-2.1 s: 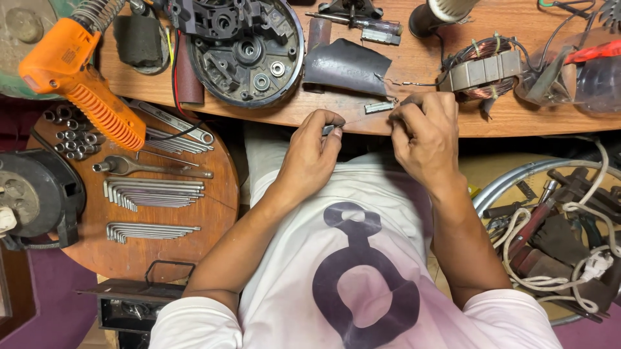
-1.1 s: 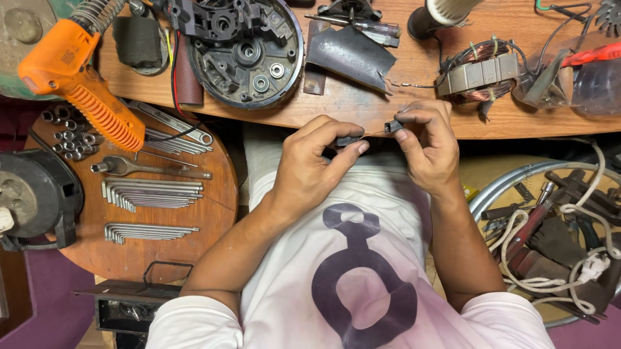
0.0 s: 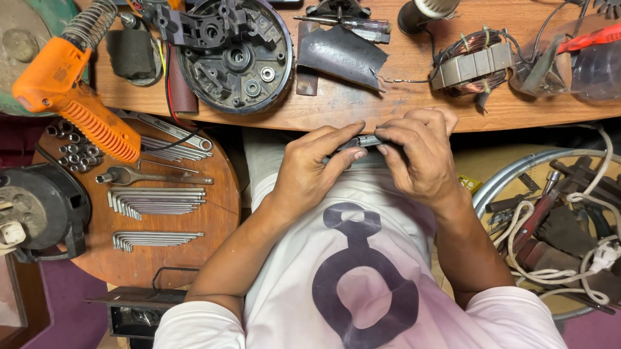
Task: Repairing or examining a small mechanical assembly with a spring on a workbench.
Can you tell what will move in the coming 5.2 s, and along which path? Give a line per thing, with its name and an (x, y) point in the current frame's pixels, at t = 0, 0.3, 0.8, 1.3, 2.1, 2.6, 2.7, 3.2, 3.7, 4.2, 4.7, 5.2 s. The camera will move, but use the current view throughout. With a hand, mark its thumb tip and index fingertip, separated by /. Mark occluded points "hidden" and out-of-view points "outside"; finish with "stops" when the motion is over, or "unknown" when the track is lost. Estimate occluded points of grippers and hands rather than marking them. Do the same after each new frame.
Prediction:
silver metal brush holder with spring: (369, 141) (368, 143) (369, 151) (378, 146) (381, 151) (375, 151) (374, 148) (372, 146) (371, 150) (368, 150) (368, 138) (366, 140)
dark carbon brush with copper lead: (348, 144) (354, 146) (347, 149) (356, 145) (359, 152) (358, 152) (354, 147) (343, 146) (333, 144) (331, 145) (337, 139) (335, 144)
left hand: (360, 152)/(365, 126) (358, 152)/(371, 121) (349, 158)/(356, 142) (350, 153)/(350, 135) (358, 161)/(361, 148) (358, 161)/(361, 146) (355, 157)/(359, 141) (356, 154)/(363, 135) (352, 149)/(360, 138) (352, 149)/(360, 138) (359, 143)/(363, 128) (360, 156)/(361, 136)
right hand: (376, 143)/(374, 128) (377, 148)/(374, 133) (382, 158)/(378, 149) (391, 154)/(394, 144) (393, 159)/(402, 146) (386, 158)/(393, 149) (384, 156)/(391, 144) (382, 157)/(391, 141) (389, 161)/(396, 147) (387, 162)/(393, 155) (389, 144)/(393, 132) (387, 147)/(390, 135)

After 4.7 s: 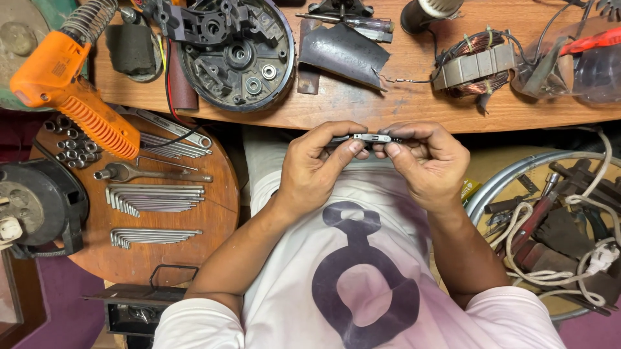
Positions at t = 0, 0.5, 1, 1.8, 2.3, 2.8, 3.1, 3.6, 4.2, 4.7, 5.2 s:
silver metal brush holder with spring: (372, 139) (368, 141) (366, 147) (360, 142) (363, 140) (365, 144) (368, 146) (372, 132) (376, 129) (391, 119) (381, 116)
dark carbon brush with copper lead: (341, 140) (338, 145) (333, 144) (327, 140) (329, 139) (331, 141) (332, 144) (338, 142) (351, 145) (338, 144) (330, 139)
left hand: (362, 144)/(367, 129) (363, 156)/(364, 136) (350, 142)/(360, 140) (345, 136)/(354, 131) (348, 136)/(355, 130) (351, 139)/(358, 132) (356, 143)/(362, 135) (362, 133)/(367, 125) (361, 148)/(369, 126) (348, 143)/(353, 128) (352, 136)/(353, 126)
right hand: (393, 145)/(397, 133) (390, 148)/(393, 135) (387, 155)/(381, 141) (379, 154)/(380, 145) (393, 155)/(388, 141) (392, 151)/(388, 144) (386, 152)/(390, 146) (389, 134)/(387, 127) (391, 130)/(399, 126) (410, 116)/(416, 112) (398, 114)/(405, 111)

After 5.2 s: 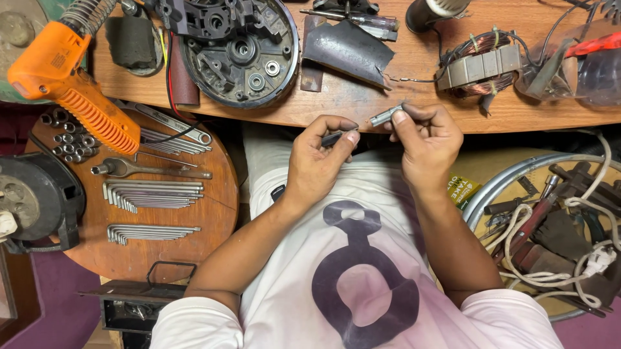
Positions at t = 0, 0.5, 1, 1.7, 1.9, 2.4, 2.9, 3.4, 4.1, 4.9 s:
silver metal brush holder with spring: (385, 116) (346, 102) stops
dark carbon brush with copper lead: (332, 139) (347, 126) (334, 122) (340, 148) (336, 147) (341, 149) (340, 145) (335, 142) (343, 148) (339, 148)
left hand: (354, 136)/(355, 125) (365, 121)/(368, 117) (351, 120)/(355, 116) (362, 150)/(366, 149) (361, 148)/(365, 148) (367, 151)/(369, 149) (363, 146)/(369, 144) (354, 144)/(360, 141) (363, 152)/(366, 149) (361, 147)/(366, 150)
right hand: (400, 114)/(407, 111) (395, 102)/(394, 101) (384, 115)/(388, 100) (384, 139)/(380, 156) (382, 148)/(377, 138) (382, 144)/(378, 152) (380, 147)/(378, 141) (410, 139)/(402, 137) (394, 145)/(394, 143) (387, 144)/(385, 147)

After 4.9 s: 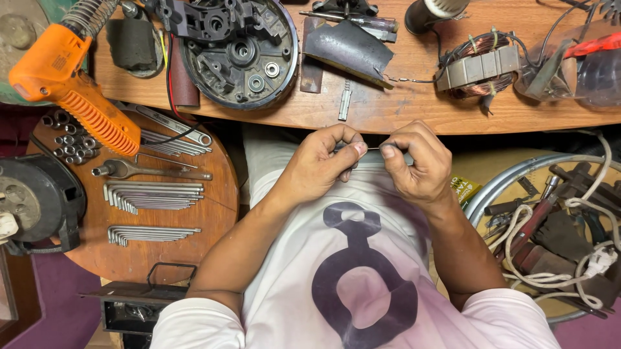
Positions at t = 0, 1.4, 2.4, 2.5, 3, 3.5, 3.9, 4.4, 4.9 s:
silver metal brush holder with spring: (344, 105) (344, 106) (361, 129) (364, 131) (368, 136) (392, 123) (405, 120) (404, 122) (401, 127)
dark carbon brush with copper lead: (339, 148) hidden (347, 148) (350, 150) (354, 156) (357, 146) (366, 156) stops
left hand: (360, 148)/(365, 151) (356, 114)/(335, 110) (363, 136)/(355, 125) (367, 139)/(357, 126) (370, 143)/(361, 129) (391, 159)/(367, 119) (379, 158)/(382, 157) (376, 163)/(380, 165) (376, 161)/(378, 162)
right hand: (386, 144)/(384, 147) (376, 117)/(374, 110) (381, 125)/(387, 108) (379, 129)/(386, 113) (376, 139)/(383, 129) (407, 118)/(412, 119) (419, 115)/(422, 117) (418, 116)/(421, 120) (419, 124)/(423, 123)

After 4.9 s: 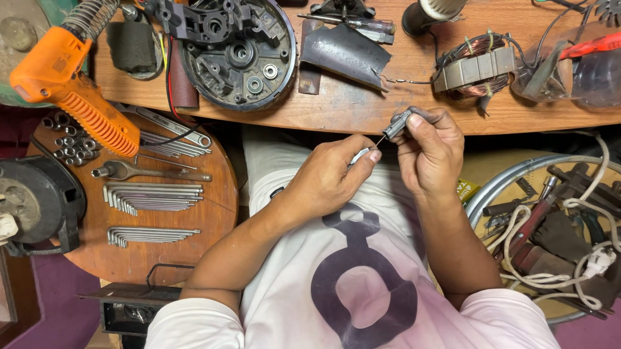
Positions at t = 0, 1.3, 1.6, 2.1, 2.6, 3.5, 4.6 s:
silver metal brush holder with spring: (398, 124) (390, 134) (391, 134) (391, 136) (391, 138) (387, 141) (385, 141)
left hand: (373, 158)/(375, 159) (364, 155)/(375, 141) (368, 155)/(373, 147) (371, 151)/(375, 147) (371, 153)/(375, 149) (375, 157)/(378, 151) (380, 158)/(384, 151)
right hand: (416, 121)/(420, 120) (404, 130)/(414, 127) (406, 132)/(417, 130) (406, 133)/(416, 131) (406, 137)/(422, 128) (400, 140)/(418, 123) (400, 139)/(421, 120)

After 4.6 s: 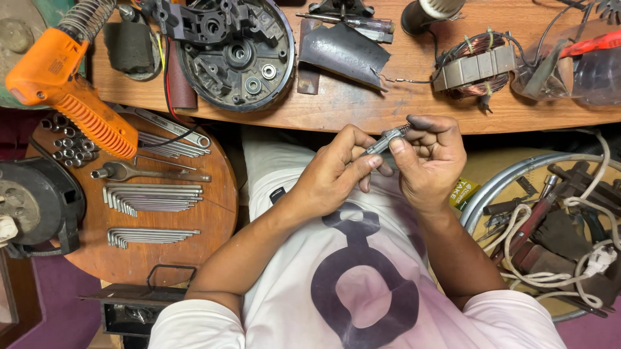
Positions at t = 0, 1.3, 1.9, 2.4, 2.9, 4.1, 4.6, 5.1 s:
silver metal brush holder with spring: (384, 142) (378, 143) (377, 148) (376, 151) stops
left hand: (379, 159)/(383, 152) (382, 158)/(379, 159) (372, 160)/(369, 161) (372, 163)/(368, 165) stops
right hand: (399, 140)/(420, 121) (396, 141)/(425, 115) (420, 131)/(441, 109) (403, 140)/(423, 117) (396, 143)/(418, 120) (412, 140)/(429, 122) (400, 146)/(419, 122) (395, 146)/(414, 127)

